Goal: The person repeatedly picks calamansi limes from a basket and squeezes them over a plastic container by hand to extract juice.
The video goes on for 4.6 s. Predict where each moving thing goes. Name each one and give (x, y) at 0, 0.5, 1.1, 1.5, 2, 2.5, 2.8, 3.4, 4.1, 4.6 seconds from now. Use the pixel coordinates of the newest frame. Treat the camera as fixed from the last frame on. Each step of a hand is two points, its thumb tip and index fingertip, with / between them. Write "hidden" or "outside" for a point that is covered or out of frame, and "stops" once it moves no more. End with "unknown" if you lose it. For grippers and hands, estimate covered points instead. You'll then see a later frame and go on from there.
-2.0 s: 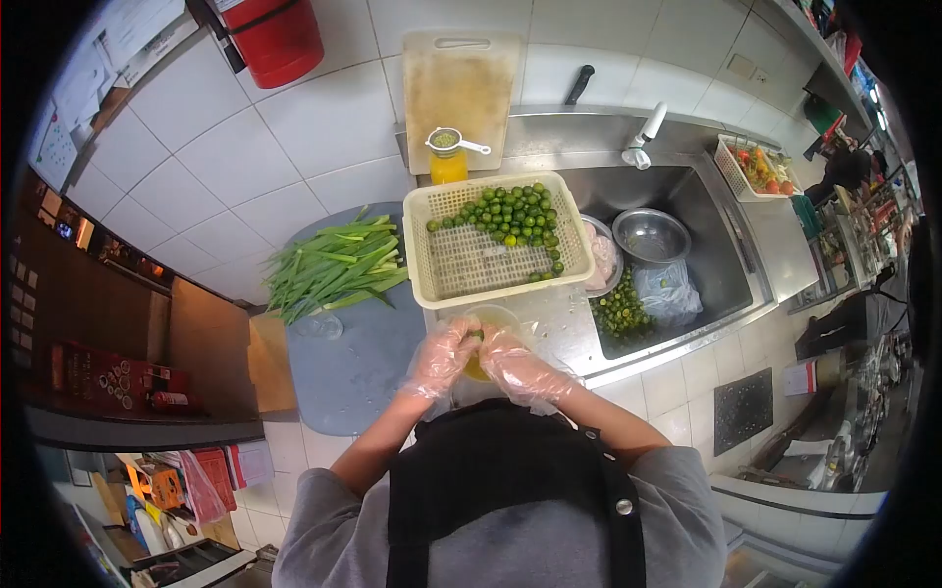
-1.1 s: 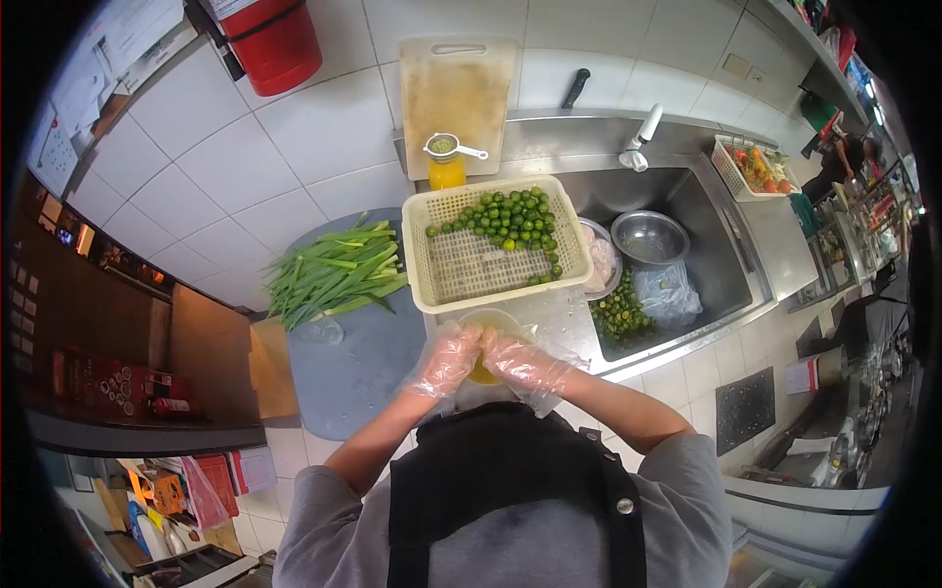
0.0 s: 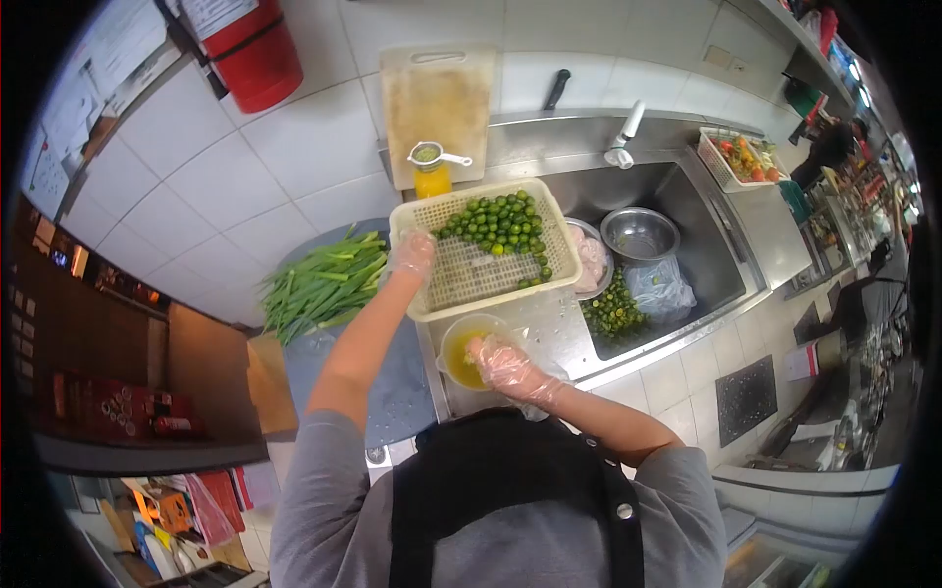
small green calamansi lime: (471, 354) (473, 351) (567, 310) (622, 284) hidden hidden hidden hidden hidden hidden
small green calamansi lime: hidden hidden (442, 265) (482, 336) (491, 340) (480, 348) (480, 349) (481, 348) hidden hidden
small green calamansi lime: (443, 234) (443, 234) (443, 234) (443, 234) (443, 234) (443, 234) (443, 234) (443, 234) (465, 258) (485, 281)
left hand: (427, 247)/(421, 245) (430, 239)/(432, 238) (445, 271)/(453, 259) (474, 338)/(480, 333) (483, 344)/(486, 340) (483, 337)/(486, 343) (478, 344)/(480, 335) (473, 353)/(472, 349) (440, 236)/(437, 233) (482, 281)/(489, 267)
right hand: (478, 352)/(479, 345) (477, 345)/(471, 347) (471, 352)/(469, 337) (604, 292)/(613, 281) (502, 349)/(501, 346) (485, 361)/(486, 350) (488, 350)/(486, 351) (491, 357)/(489, 355) (649, 288)/(651, 263) (524, 308)/(520, 300)

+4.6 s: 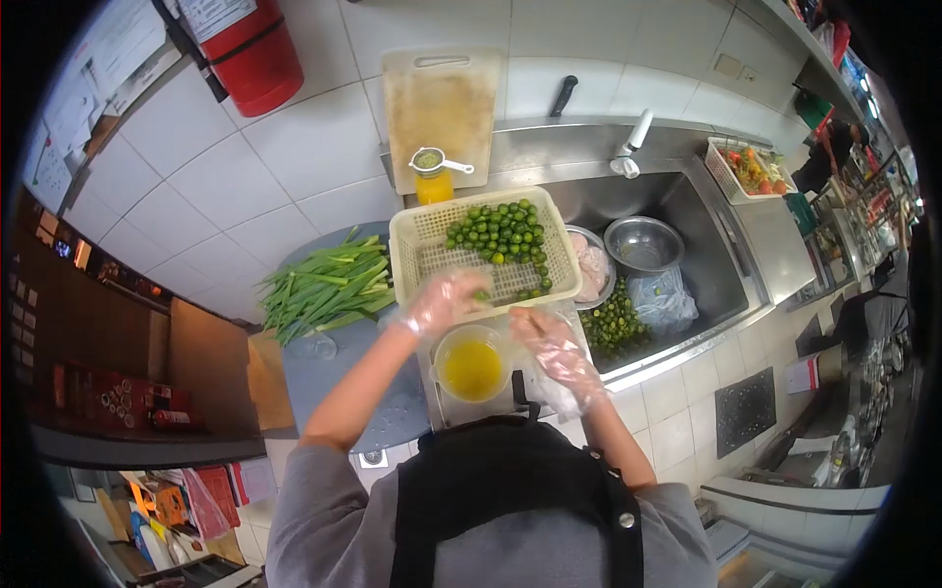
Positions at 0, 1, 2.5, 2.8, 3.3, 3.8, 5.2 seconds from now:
small green calamansi lime: (481, 295) (459, 351) hidden hidden hidden hidden hidden
left hand: (479, 294)/(486, 279) (451, 354)/(456, 347) (481, 262)/(486, 260) (489, 258)/(490, 253) (472, 350)/(474, 333) (468, 356)/(468, 349) (471, 367)/(466, 349)
right hand: (520, 323)/(516, 314) (471, 353)/(473, 350) (624, 310)/(625, 299) (618, 340)/(618, 330) (483, 345)/(474, 326) (477, 359)/(475, 351) (574, 253)/(573, 247)

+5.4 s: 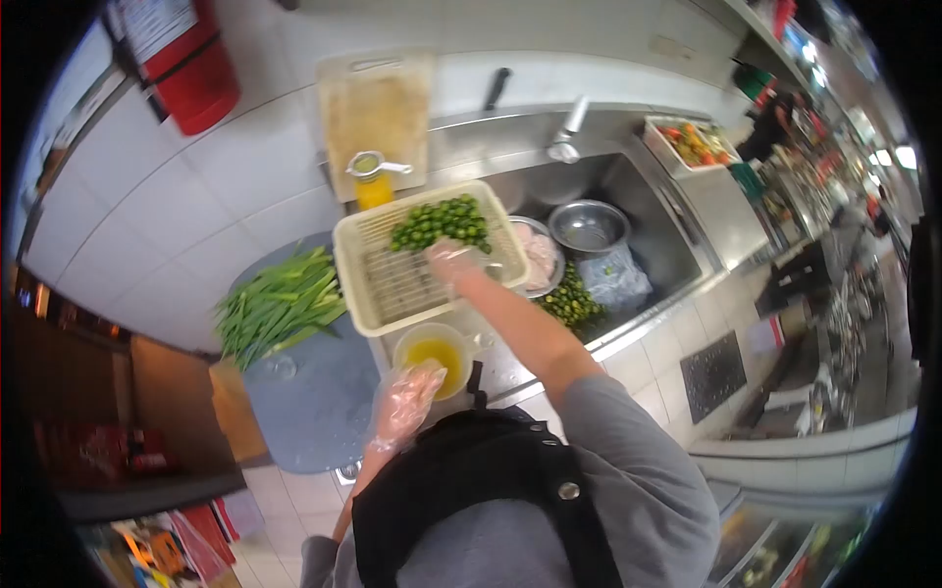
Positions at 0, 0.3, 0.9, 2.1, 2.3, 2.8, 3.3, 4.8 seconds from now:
yellowish calamansi lime: (440, 272) (438, 298) (433, 359) (424, 344) (424, 347) (496, 302) (565, 258) hidden
left hand: (441, 376)/(440, 367) (428, 364)/(425, 348) (426, 376)/(429, 359) (412, 345)/(415, 340) (414, 349)/(415, 343) (412, 354)/(411, 347) (441, 358)/(437, 342) (420, 353)/(422, 345)
right hand: (437, 259)/(434, 251) (415, 269)/(421, 268) (423, 377)/(428, 360) (433, 351)/(430, 345) (432, 350)/(432, 345) (427, 349)/(430, 341) (566, 269)/(564, 250) (431, 364)/(426, 351)

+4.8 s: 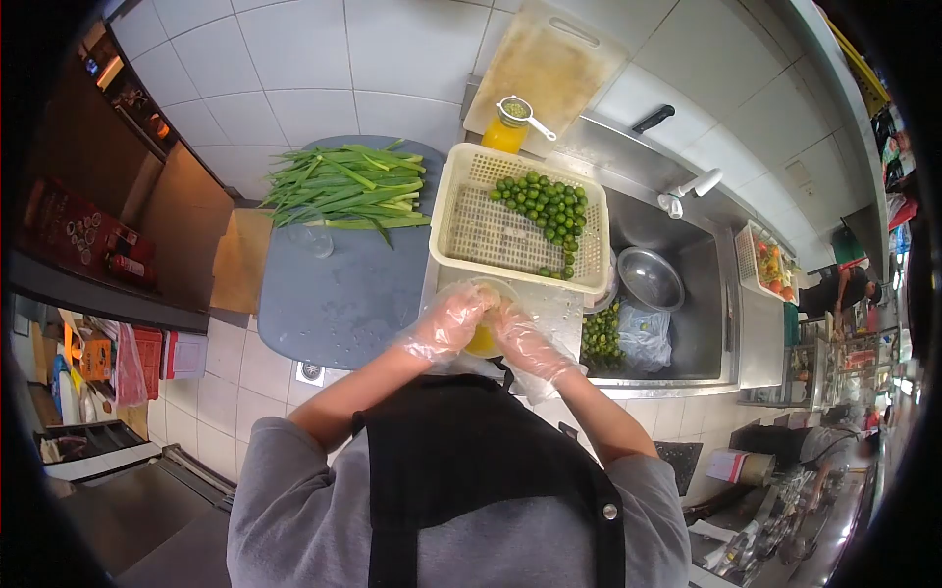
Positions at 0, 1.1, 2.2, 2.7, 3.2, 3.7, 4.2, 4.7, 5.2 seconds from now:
left hand: (486, 304)/(491, 298) (487, 302)/(496, 295) (486, 298)/(495, 295) (522, 336)/(543, 326) (468, 325)/(479, 318) (491, 309)/(485, 295) (497, 315)/(503, 300) (485, 309)/(489, 301) (485, 305)/(496, 291)
right hand: (486, 320)/(486, 305) (493, 315)/(498, 308) (491, 314)/(495, 299) (592, 298)/(588, 291) (549, 211)/(559, 210) (481, 316)/(491, 295) (497, 318)/(500, 301) (492, 304)/(493, 302) (501, 302)/(490, 300)

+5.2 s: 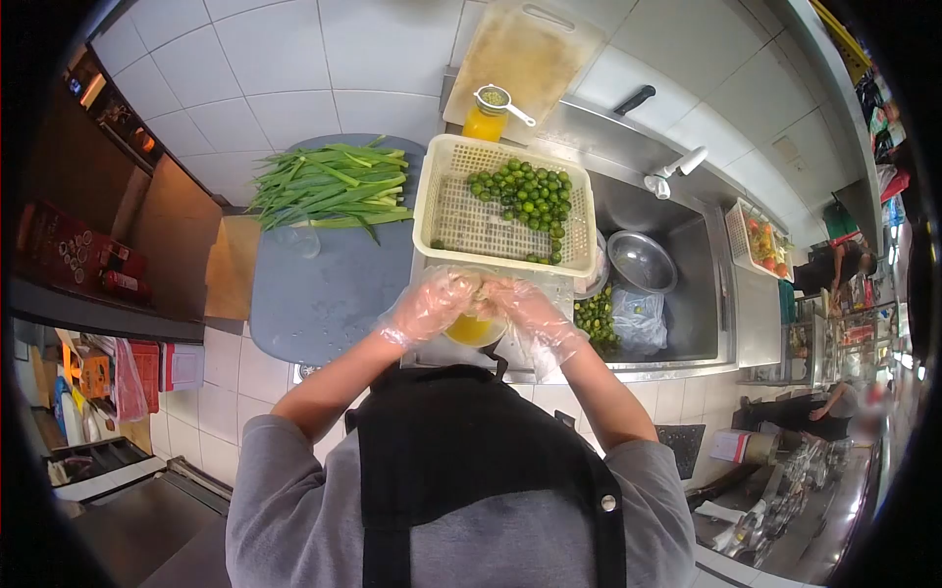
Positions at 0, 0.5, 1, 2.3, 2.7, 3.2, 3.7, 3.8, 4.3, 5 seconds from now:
small green calamansi lime: hidden hidden hidden hidden (494, 247) (473, 292) (476, 289) (477, 289) (480, 291) (473, 293)
right hand: (486, 288)/(474, 287) (476, 299)/(477, 295) (481, 298)/(478, 296) (515, 209)/(515, 203) (498, 236)/(494, 235) (476, 297)/(476, 302) (473, 297)/(478, 299) (475, 298)/(477, 298) (483, 296)/(480, 296) (477, 304)/(478, 298)

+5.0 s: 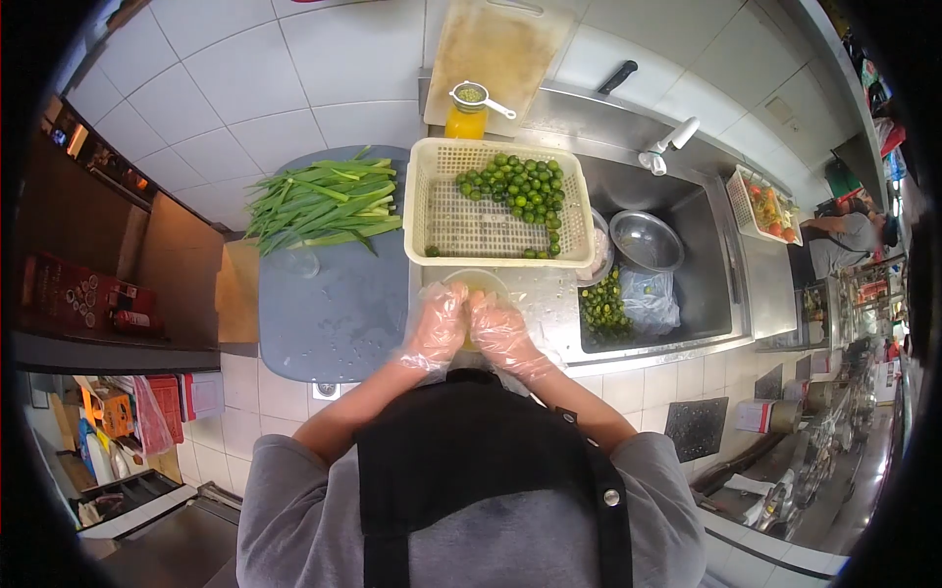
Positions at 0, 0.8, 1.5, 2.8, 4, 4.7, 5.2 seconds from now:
small green calamansi lime: (431, 250) (446, 238) (461, 225) (472, 299) (473, 291) (479, 279) (567, 269)
left hand: (468, 302)/(466, 297) (449, 240)/(451, 238) (460, 231)/(461, 224) (475, 305)/(477, 289) (469, 289)/(468, 291) (463, 283)/(467, 280) (476, 302)/(477, 283)
right hand: (474, 309)/(475, 302) (578, 286)/(579, 264) (481, 239)/(476, 228) (477, 310)/(474, 287) (480, 298)/(478, 294) (493, 292)/(489, 284) (581, 280)/(570, 271)

